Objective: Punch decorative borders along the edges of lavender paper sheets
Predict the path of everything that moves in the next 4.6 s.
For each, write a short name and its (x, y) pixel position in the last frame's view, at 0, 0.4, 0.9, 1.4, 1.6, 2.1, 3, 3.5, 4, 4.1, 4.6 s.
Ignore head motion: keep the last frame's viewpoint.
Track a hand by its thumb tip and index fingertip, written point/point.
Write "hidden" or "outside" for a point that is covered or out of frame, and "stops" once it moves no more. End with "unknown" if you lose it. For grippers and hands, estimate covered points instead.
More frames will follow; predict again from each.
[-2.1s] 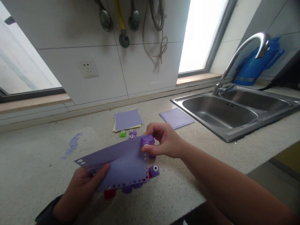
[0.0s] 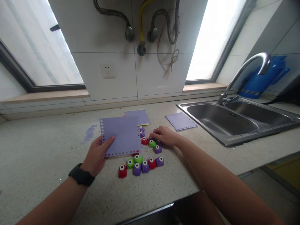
lavender paper sheet with punched border: (120, 136) (121, 136) (121, 136) (121, 136) (121, 136) (122, 136) (123, 137) (132, 130) (136, 122) (134, 124) (131, 127)
left hand: (116, 137)/(115, 133) (116, 137)/(116, 133) (116, 137)/(116, 133) (115, 137)/(116, 132) (115, 137)/(116, 133) (116, 138)/(116, 133) (116, 138)/(117, 133) (120, 140)/(121, 137) (125, 142)/(127, 138) (126, 143)/(128, 141) (124, 142)/(125, 144)
right hand: (150, 135)/(155, 140) (151, 136)/(159, 142) (151, 135)/(156, 141) (152, 135)/(155, 139) (152, 134)/(155, 138) (156, 131)/(153, 131) (150, 128)/(148, 129) (145, 131)/(145, 130) (143, 135)/(141, 128) (141, 137)/(140, 131) (148, 129)/(148, 130)

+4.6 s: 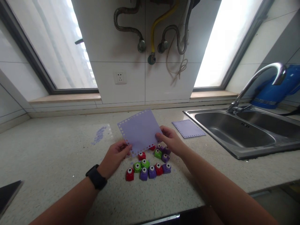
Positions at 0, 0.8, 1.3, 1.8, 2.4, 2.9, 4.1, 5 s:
right hand: (156, 134)/(156, 135) (157, 136)/(157, 138) (157, 136)/(158, 139) (157, 136)/(159, 140) stops

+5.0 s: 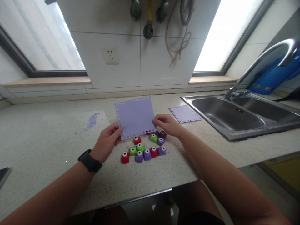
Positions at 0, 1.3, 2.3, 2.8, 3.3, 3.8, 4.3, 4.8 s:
lavender paper sheet with punched border: (135, 117) (135, 117) (134, 116) (134, 116) (130, 117) (128, 116) stops
purple craft punch: (161, 141) (161, 141) (161, 141) (161, 141) (161, 141) (161, 141) (161, 114) (157, 112)
right hand: (153, 121)/(155, 126) (153, 120)/(155, 126) (153, 120)/(156, 126) (153, 120)/(155, 126) (153, 121)/(154, 125) (163, 146)/(159, 140) (163, 116)/(165, 111) (160, 114)/(158, 108)

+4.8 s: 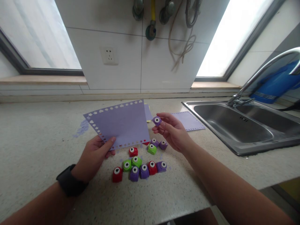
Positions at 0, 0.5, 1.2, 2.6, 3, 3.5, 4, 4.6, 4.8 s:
lavender paper sheet with punched border: (121, 124) (122, 133) (114, 142) (116, 141) (116, 141) (116, 141) (120, 134) (122, 127) (122, 126)
purple craft punch: (157, 121) (170, 125) (163, 137) (161, 135) (162, 135) (160, 134) (157, 134) (154, 137) (152, 141)
left hand: (116, 139)/(114, 139) (117, 140)/(115, 149) (113, 141)/(116, 142) (115, 142)/(117, 140) (116, 142)/(117, 143) (114, 141)/(117, 141) (116, 143)/(113, 143) (116, 140)/(114, 140) (116, 140)/(114, 140)
right hand: (161, 124)/(159, 116) (167, 137)/(174, 117) (163, 149)/(165, 132) (161, 146)/(161, 130) (161, 147)/(161, 131) (160, 146)/(160, 131) (157, 140)/(155, 129) (153, 138)/(152, 134) (151, 141)/(151, 138)

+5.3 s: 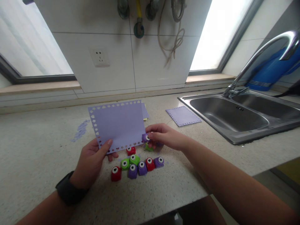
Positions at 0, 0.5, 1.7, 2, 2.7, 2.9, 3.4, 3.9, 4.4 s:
right hand: (146, 137)/(145, 139) (145, 138)/(144, 138) (145, 136)/(145, 135) (145, 136)/(145, 136) (145, 137)/(144, 139) (144, 137)/(144, 140) (145, 139)/(147, 139) (145, 141)/(147, 139) (144, 143)/(148, 139)

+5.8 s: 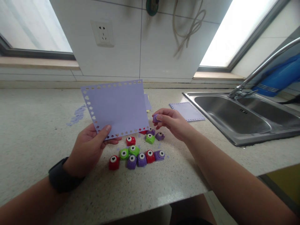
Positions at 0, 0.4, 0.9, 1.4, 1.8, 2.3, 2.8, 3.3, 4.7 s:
lavender paper sheet with punched border: (118, 109) (120, 111) (124, 112) (139, 110) (153, 92) (146, 96) (146, 97) (148, 99) (144, 111)
purple craft punch: (156, 118) (155, 124) stops
left hand: (115, 129)/(112, 126) (113, 127)/(111, 129) (112, 127)/(112, 127) (112, 112)/(115, 110) (131, 108)/(132, 108) (131, 115)/(131, 116) (133, 115)/(133, 117) (135, 116)/(134, 122) (108, 104)/(130, 113)
right hand: (155, 117)/(154, 118) (153, 122)/(154, 125) (156, 116)/(153, 115) (159, 115)/(160, 118) (165, 107)/(163, 106) (159, 112)/(156, 110) (160, 111)/(158, 112) (164, 111)/(162, 113) (164, 115)/(162, 111)

